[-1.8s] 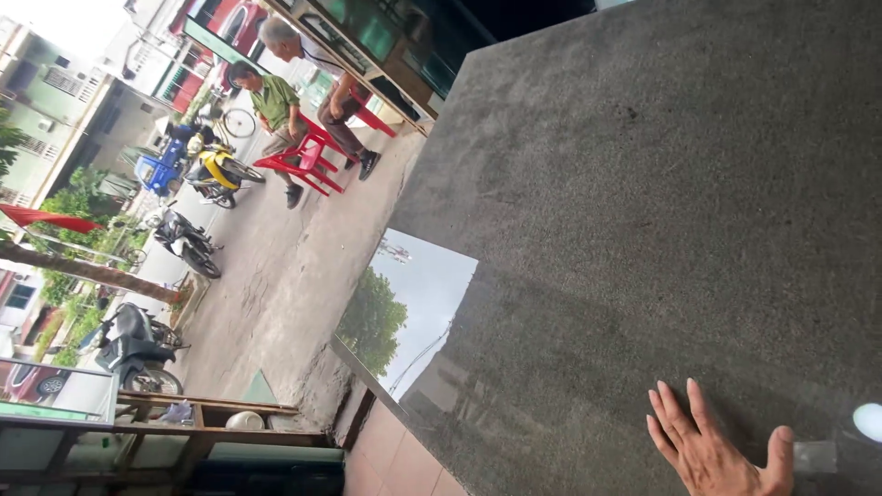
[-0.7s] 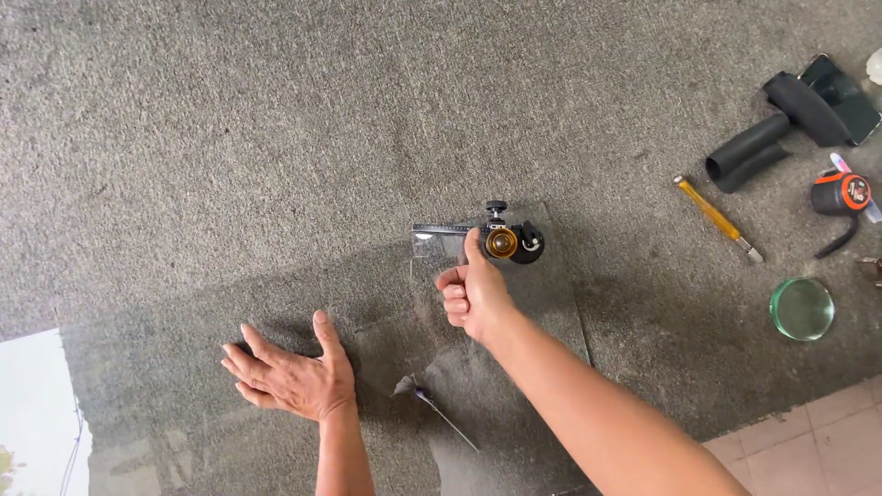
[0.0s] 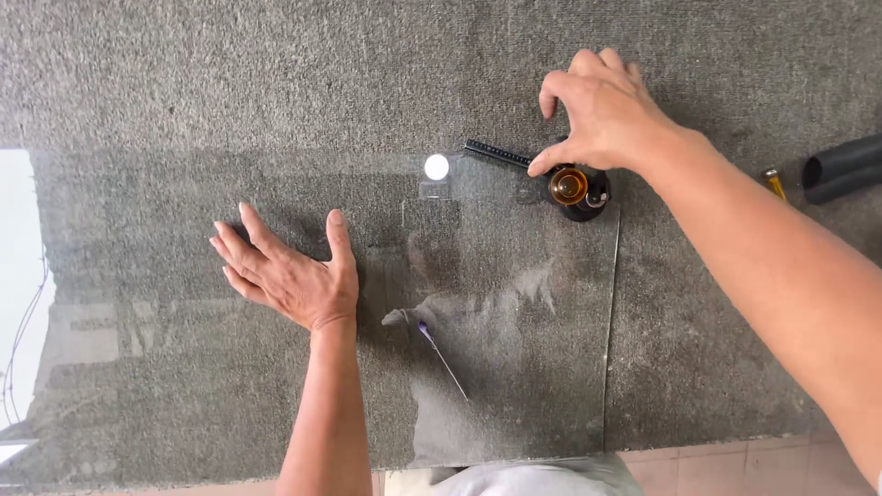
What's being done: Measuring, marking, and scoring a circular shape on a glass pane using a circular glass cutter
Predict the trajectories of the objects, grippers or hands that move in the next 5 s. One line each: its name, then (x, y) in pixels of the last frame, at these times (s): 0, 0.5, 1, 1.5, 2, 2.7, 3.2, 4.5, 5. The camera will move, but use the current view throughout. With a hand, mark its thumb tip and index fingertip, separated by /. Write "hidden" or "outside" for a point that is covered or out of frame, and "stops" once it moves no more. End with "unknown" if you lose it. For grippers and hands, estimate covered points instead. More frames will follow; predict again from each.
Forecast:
black circular glass cutter with orange knob: (568, 185) (568, 175) (574, 163) (568, 165) (543, 170) (439, 71) (442, 84) (449, 82) (568, 292)
yellow pen-style glass cutter: (776, 185) (776, 185) (776, 185) (776, 185) (776, 185) (735, 222) (617, 232) (749, 237) (749, 237)
left hand: (338, 214)/(239, 209) (337, 213)/(239, 208) (337, 214)/(240, 208) (507, 142)/(489, 153) (546, 122)/(520, 136) (390, 74)/(415, 92) (330, 218)/(273, 218) (473, 135)/(458, 128) (578, 337)/(553, 339)
right hand: (530, 177)/(549, 117) (537, 161)/(571, 99) (561, 138)/(596, 81) (581, 197)/(591, 180) (601, 209)/(615, 199) (748, 257)/(754, 251) (651, 253)/(648, 248) (600, 333)/(591, 318) (573, 384)/(561, 391)

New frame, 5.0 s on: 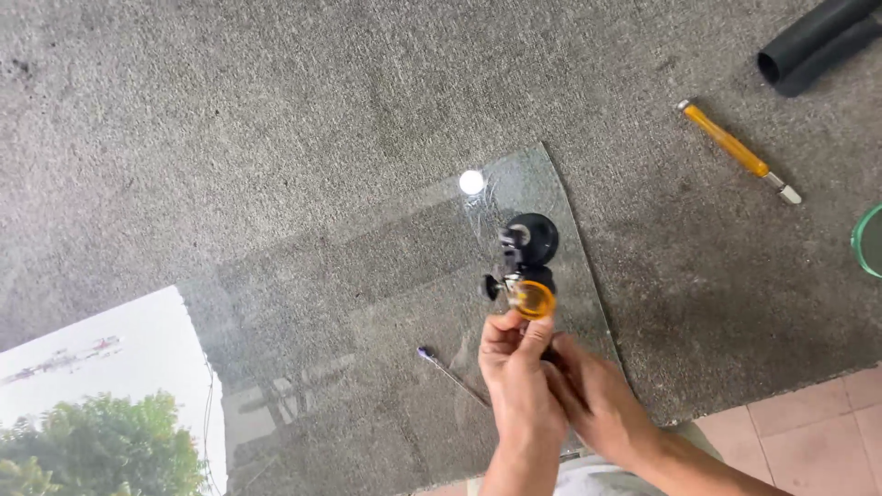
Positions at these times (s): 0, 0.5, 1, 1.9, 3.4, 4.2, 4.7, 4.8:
black circular glass cutter with orange knob: (526, 276) (592, 308) (587, 317) (579, 257) (587, 262) (593, 272) (589, 266) (588, 263)
left hand: (545, 316)/(518, 324) (549, 332)/(501, 250) (584, 340)/(550, 280) (554, 278)/(518, 236) (544, 267)/(522, 238) (546, 278)/(523, 240) stops
right hand: (542, 363)/(540, 372) (659, 368)/(639, 383) (685, 320)/(658, 329) (653, 198)/(651, 208) (657, 218)/(664, 232) (664, 243)/(666, 238) (657, 240)/(661, 234) (655, 239)/(661, 225)

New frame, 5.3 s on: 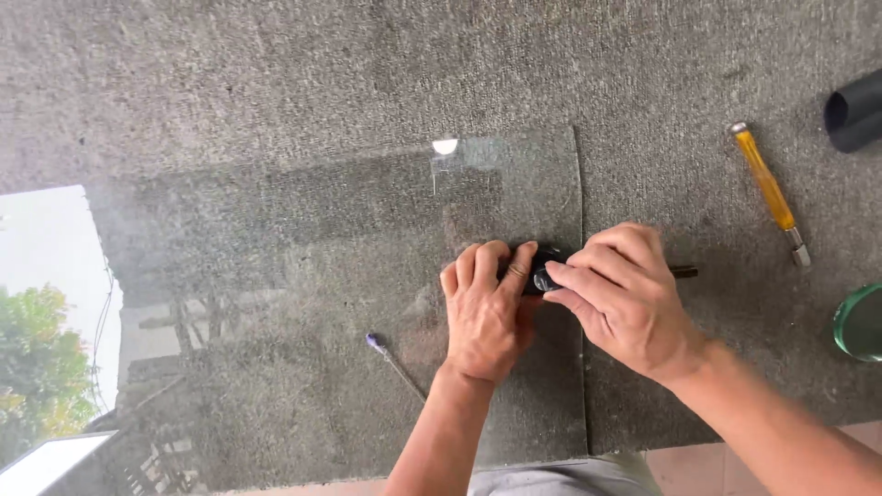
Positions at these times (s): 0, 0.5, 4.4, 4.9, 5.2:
thin swab with purple tip: (397, 366) (397, 366) hidden (559, 212) (572, 215)
left hand: (541, 296)/(532, 242) (541, 293)/(529, 241) (772, 404)/(753, 380) (317, 221)/(258, 228) (333, 212)/(262, 223)
right hand: (542, 294)/(548, 269) (532, 268)/(557, 281) outside (613, 208)/(612, 217) (618, 204)/(626, 215)

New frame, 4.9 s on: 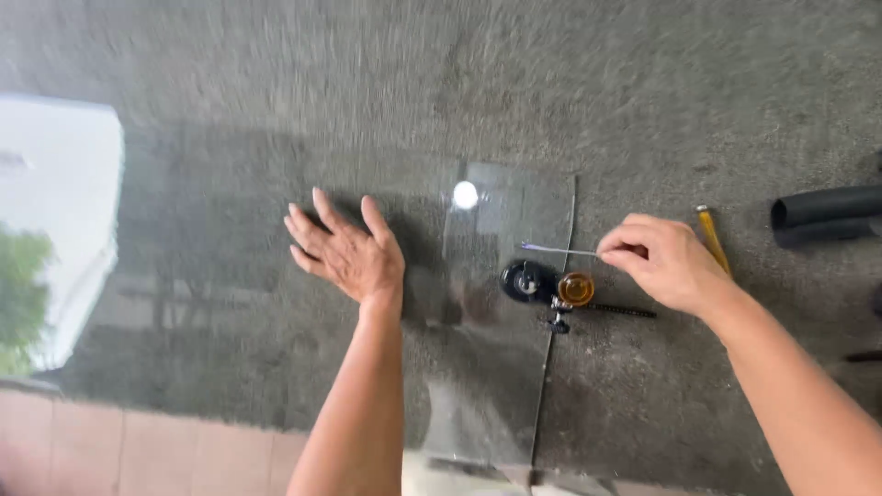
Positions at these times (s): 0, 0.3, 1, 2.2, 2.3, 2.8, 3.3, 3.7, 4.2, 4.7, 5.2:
black circular glass cutter with orange knob: (558, 292) (558, 292) (558, 292) (558, 292) (558, 292) (558, 292) (558, 292) (563, 298) (547, 316) (540, 325) (525, 327)
thin swab with purple tip: (561, 251) (571, 257) (529, 240) (552, 338) (557, 339) (514, 209) (463, 209) stops
left hand: (364, 201)/(315, 194) (378, 199)/(319, 192) (376, 201)/(313, 194) (374, 201)/(316, 190) (375, 200)/(316, 190) (379, 198)/(318, 189) (378, 200)/(316, 190) (337, 186)/(274, 170) (348, 194)/(318, 175) (361, 191)/(332, 165) (351, 191)/(284, 166)
right hand: (606, 254)/(604, 263) (611, 253)/(616, 264) (573, 230)/(563, 234) (561, 369)/(557, 373) (565, 369)/(561, 379) (555, 213)/(548, 221) (570, 202)/(570, 199) (618, 307)/(630, 301) (631, 321)/(640, 314) (625, 323)/(637, 326) (504, 360)/(512, 371)

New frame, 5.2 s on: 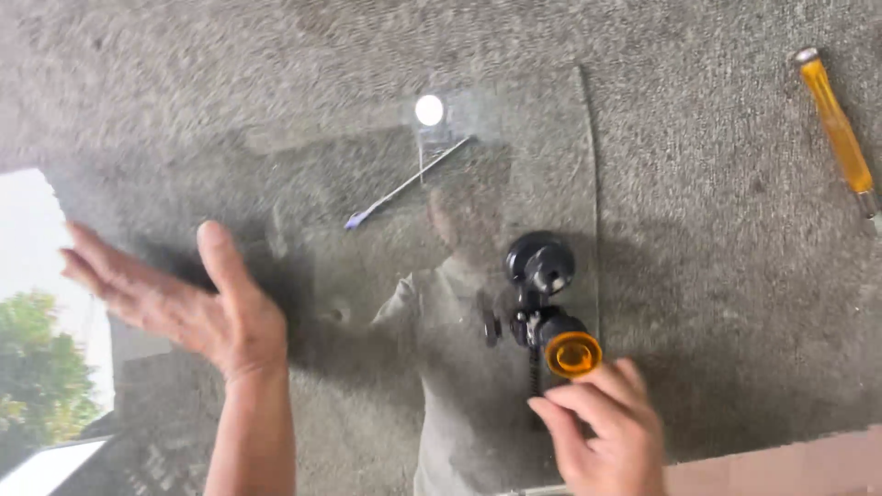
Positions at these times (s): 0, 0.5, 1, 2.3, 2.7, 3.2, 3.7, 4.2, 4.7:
black circular glass cutter with orange knob: (549, 324) (476, 336) (478, 300) (598, 260) (581, 272) (555, 300) (584, 316) (274, 344) (247, 300)
yellow pen-style glass cutter: (841, 135) (841, 135) (841, 135) (841, 135) (841, 135) (841, 135) (841, 135) (761, 161) (634, 275)
left hand: (207, 231)/(70, 232) (218, 228)/(63, 243) (210, 228)/(61, 239) (210, 232)/(58, 236) (355, 276)/(234, 221) (550, 307)/(530, 256) (561, 331)/(553, 281) (307, 376)/(277, 378) (281, 321)/(245, 324)
right hand: (533, 394)/(548, 406) (501, 391)/(479, 359) (410, 362)/(442, 382) (642, 273)/(747, 220) (633, 297)/(726, 250) (525, 295)/(545, 282) (614, 294)/(618, 261) (799, 215)/(828, 217) (689, 317)/(685, 301)

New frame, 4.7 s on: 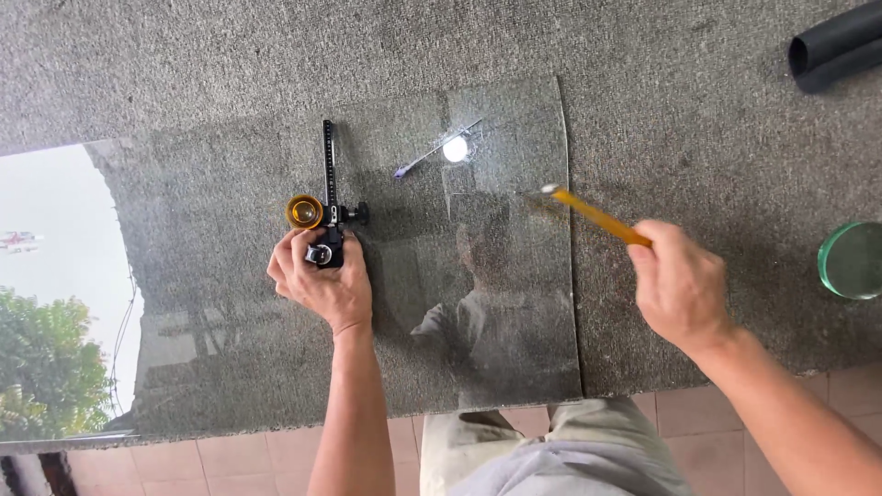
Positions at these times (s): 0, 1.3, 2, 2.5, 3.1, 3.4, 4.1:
black circular glass cutter with orange knob: (325, 220) (336, 215) (487, 273) (579, 289) (576, 296) stops
yellow pen-style glass cutter: (604, 220) (710, 161) (726, 161) stops
left hand: (347, 237)/(324, 233) (365, 239)/(264, 259) (484, 297)/(483, 275) (560, 306)/(557, 266) (542, 296)/(529, 264) (568, 302)/(529, 258) (532, 304)/(526, 262)
right hand: (639, 243)/(637, 233) (735, 182)/(753, 187) (657, 243)/(642, 216) (659, 263)/(657, 272) (660, 277)/(661, 269) (657, 280)/(662, 268) (665, 279)/(664, 273)

